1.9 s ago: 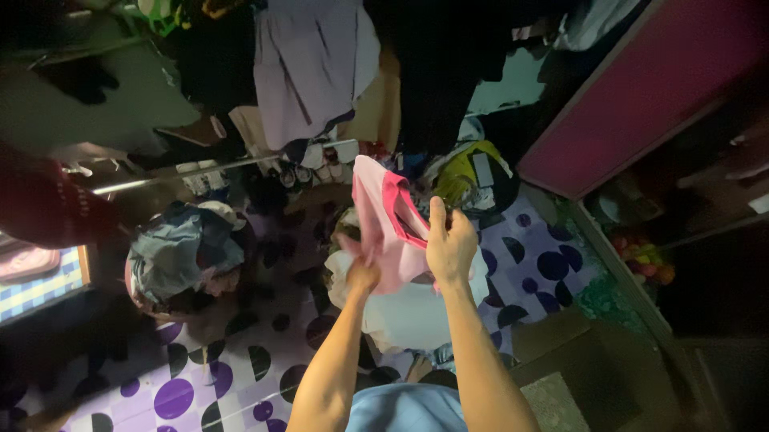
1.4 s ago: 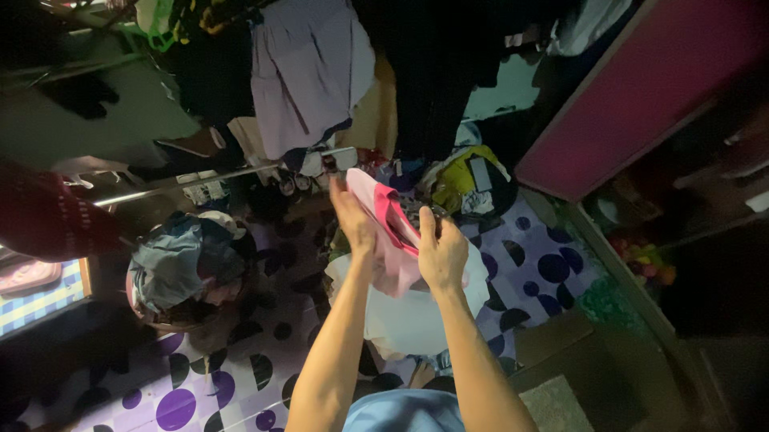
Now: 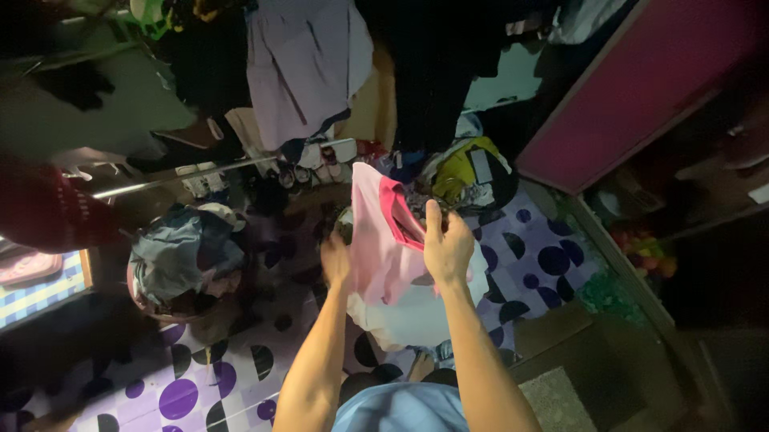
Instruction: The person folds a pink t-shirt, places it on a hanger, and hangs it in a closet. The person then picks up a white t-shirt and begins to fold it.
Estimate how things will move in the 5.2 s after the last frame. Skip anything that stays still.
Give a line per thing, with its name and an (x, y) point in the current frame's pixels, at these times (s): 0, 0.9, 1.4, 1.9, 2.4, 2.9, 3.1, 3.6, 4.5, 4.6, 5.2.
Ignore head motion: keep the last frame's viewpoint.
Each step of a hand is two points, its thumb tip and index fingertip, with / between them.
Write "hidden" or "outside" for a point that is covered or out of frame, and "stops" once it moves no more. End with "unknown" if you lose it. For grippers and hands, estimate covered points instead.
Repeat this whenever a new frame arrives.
pink t-shirt: (382, 236) (383, 246) (397, 237) (384, 218) (378, 228) (383, 219) (383, 224) (379, 220) (380, 220) (384, 217) (381, 224)
black clothes hanger: (410, 216) (401, 230) (431, 222) (398, 222) (402, 221) (402, 217) (398, 221) (391, 225) (394, 225) (401, 218) (400, 218)
left hand: (345, 236)/(336, 239) (350, 212)/(346, 203) (356, 290)/(355, 291) (366, 206)/(367, 193) (358, 234)/(351, 232) (400, 261)/(392, 256) (376, 275)/(366, 274) (351, 206)/(365, 196) (335, 190)/(353, 186) (370, 216)/(366, 204) (323, 193)/(324, 187)
right hand: (432, 203)/(430, 215) (414, 220)/(417, 231) (454, 208)/(449, 225) (425, 215)/(418, 243) (427, 213)/(421, 244) (428, 211)/(419, 243) (421, 213)/(416, 244) (413, 215)/(409, 244) (421, 216)/(418, 248) (428, 213)/(422, 246) (425, 210)/(421, 244)

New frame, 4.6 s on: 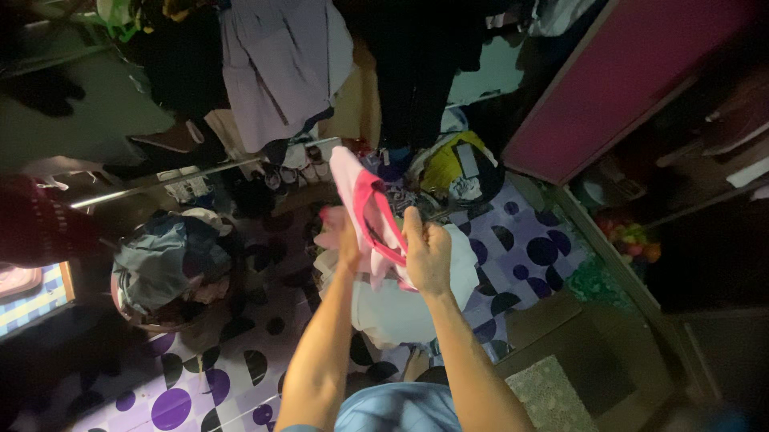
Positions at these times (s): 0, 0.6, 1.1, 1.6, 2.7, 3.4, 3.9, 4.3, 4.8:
pink t-shirt: (368, 218) (364, 225) (383, 224) (368, 213) (415, 199) (414, 218) (410, 210) (420, 224) (419, 224)
black clothes hanger: (384, 218) (383, 219) (393, 214) (387, 213) (410, 188) (394, 199) (392, 199) (406, 209) (394, 210)
left hand: (356, 217)/(352, 205) (307, 195)/(308, 189) (375, 268)/(370, 265) (347, 199)/(359, 192) (399, 241)/(389, 225) (380, 215)/(380, 213) (383, 217)/(382, 220) (398, 225)/(397, 225) (383, 229)/(383, 230)
right hand: (411, 212)/(407, 245) (408, 210)/(406, 244) (415, 207)/(407, 237) (413, 208)/(406, 243) (404, 209)/(399, 198) (458, 175)/(480, 160) (410, 237)/(411, 218) (439, 198)/(448, 182) (453, 188)/(469, 165)

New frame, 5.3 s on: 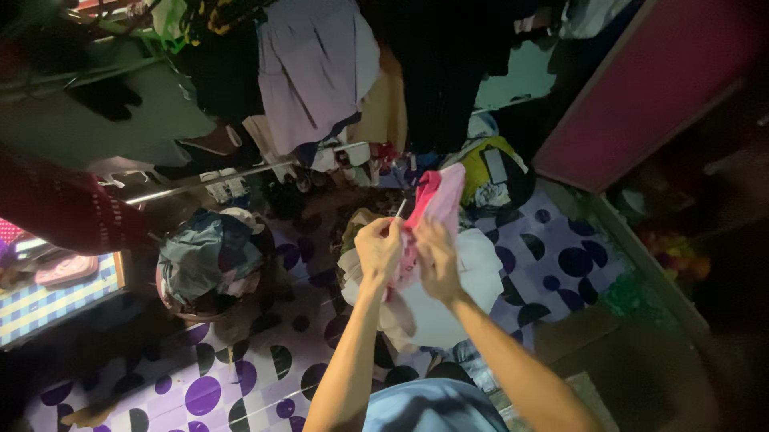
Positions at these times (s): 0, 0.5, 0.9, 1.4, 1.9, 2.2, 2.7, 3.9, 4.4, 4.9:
pink t-shirt: (433, 209) (430, 225) (424, 219) (433, 227) (431, 231) (436, 224) (431, 233) (417, 239) (432, 238) (422, 234)
black clothes hanger: (405, 202) (422, 204) (409, 205) (422, 209) (419, 220) (420, 215) (417, 223) (397, 215) (413, 229) (400, 214)
left hand: (397, 220)/(396, 219) (414, 227)/(411, 227) (399, 225)/(398, 225) (410, 231)/(408, 233) (409, 239)/(408, 240) (413, 233)/(410, 233) (405, 245)/(404, 247) (389, 233)/(387, 239) (406, 236)/(400, 233) (386, 225)/(383, 225)
right hand: (422, 244)/(417, 224) (441, 203)/(459, 181) (460, 205)/(462, 184) (433, 211)/(436, 193) (476, 183)/(489, 170) (418, 231)/(424, 211) (475, 198)/(477, 188) (449, 220)/(444, 221) (492, 184)/(472, 187) (461, 224)/(463, 225)

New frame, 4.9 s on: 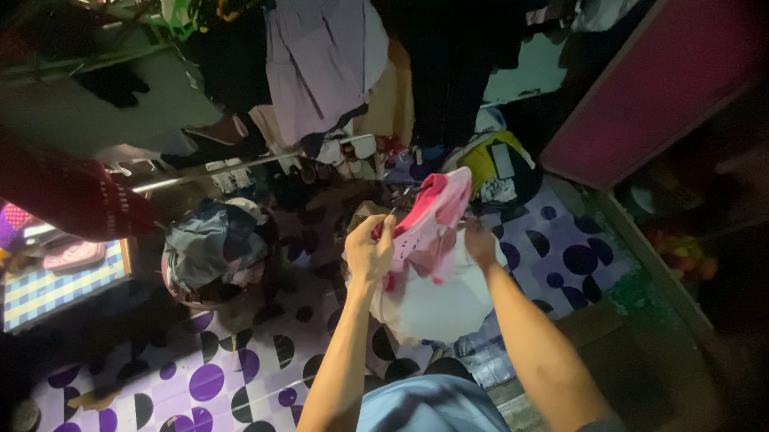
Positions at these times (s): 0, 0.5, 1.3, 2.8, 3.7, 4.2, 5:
pink t-shirt: (427, 226) (427, 219) (421, 215) (430, 190) (437, 210) (443, 210) (436, 216)
black clothes hanger: (405, 205) (402, 198) (389, 194) (411, 185) (418, 190) (428, 195) (419, 196)
left hand: (391, 217)/(387, 217) (387, 216)/(388, 219) (375, 207)/(378, 212) (405, 205)/(410, 207) (413, 211)/(418, 210) (423, 214)/(428, 215) (411, 212)/(419, 216)
right hand: (465, 217)/(467, 218) (454, 221)/(452, 214) (453, 211)/(457, 226) (471, 199)/(475, 194) (445, 233)/(450, 225) (450, 182)/(463, 161) (487, 177)/(496, 165)

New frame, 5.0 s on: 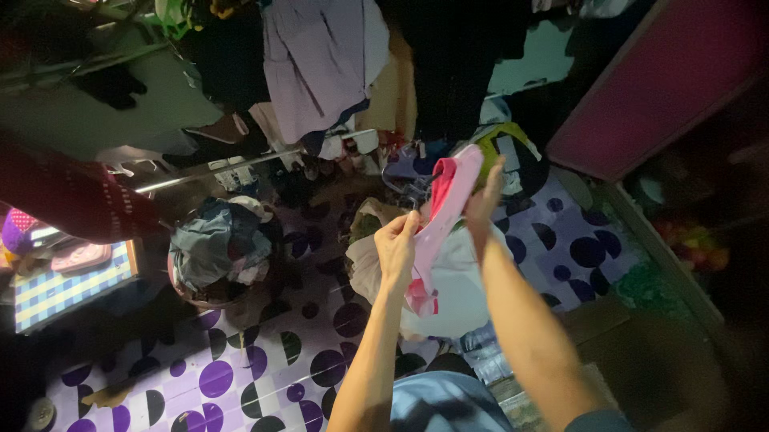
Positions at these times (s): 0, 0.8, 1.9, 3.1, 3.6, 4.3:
pink t-shirt: (441, 218) (422, 217) (435, 205) (426, 198) (440, 190) (423, 185)
black clothes hanger: (423, 198) (401, 192) (417, 185) (402, 181) (421, 169) (401, 165)
left hand: (414, 214)/(423, 218) (388, 206)/(399, 211) (402, 198)/(416, 205) (387, 194)/(402, 200) (408, 187)/(423, 195) (393, 179)/(409, 183)
right hand: (493, 175)/(502, 162) (503, 180)/(526, 165) (421, 209)/(429, 192) (417, 240)/(426, 223) (463, 195)/(455, 174) (480, 200)/(473, 186)

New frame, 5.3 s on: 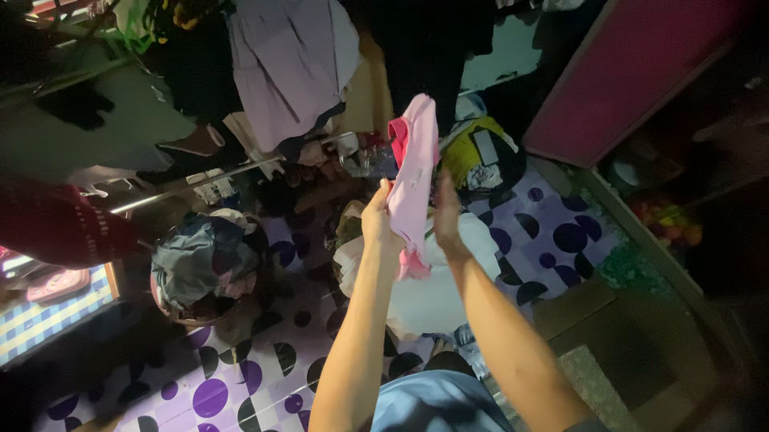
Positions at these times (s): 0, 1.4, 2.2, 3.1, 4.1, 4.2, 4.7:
pink t-shirt: (413, 186) (402, 231) (391, 249) (388, 235) (398, 221) (396, 219) (383, 229)
black clothes hanger: (388, 164) (390, 201) (394, 203) (392, 190) (405, 170) (402, 172) (381, 186)
left hand: (383, 182)/(398, 184) (377, 215)/(389, 223) (383, 217)/(391, 223) (366, 196)/(360, 184) (351, 208)/(338, 215) (345, 216)/(331, 221) (356, 196)/(350, 200)
right hand: (447, 183)/(440, 169) (438, 185)/(455, 160) (413, 189)/(427, 157) (409, 193)/(425, 197) (417, 178)/(428, 195) (417, 183)/(426, 197) (390, 179)/(416, 197)

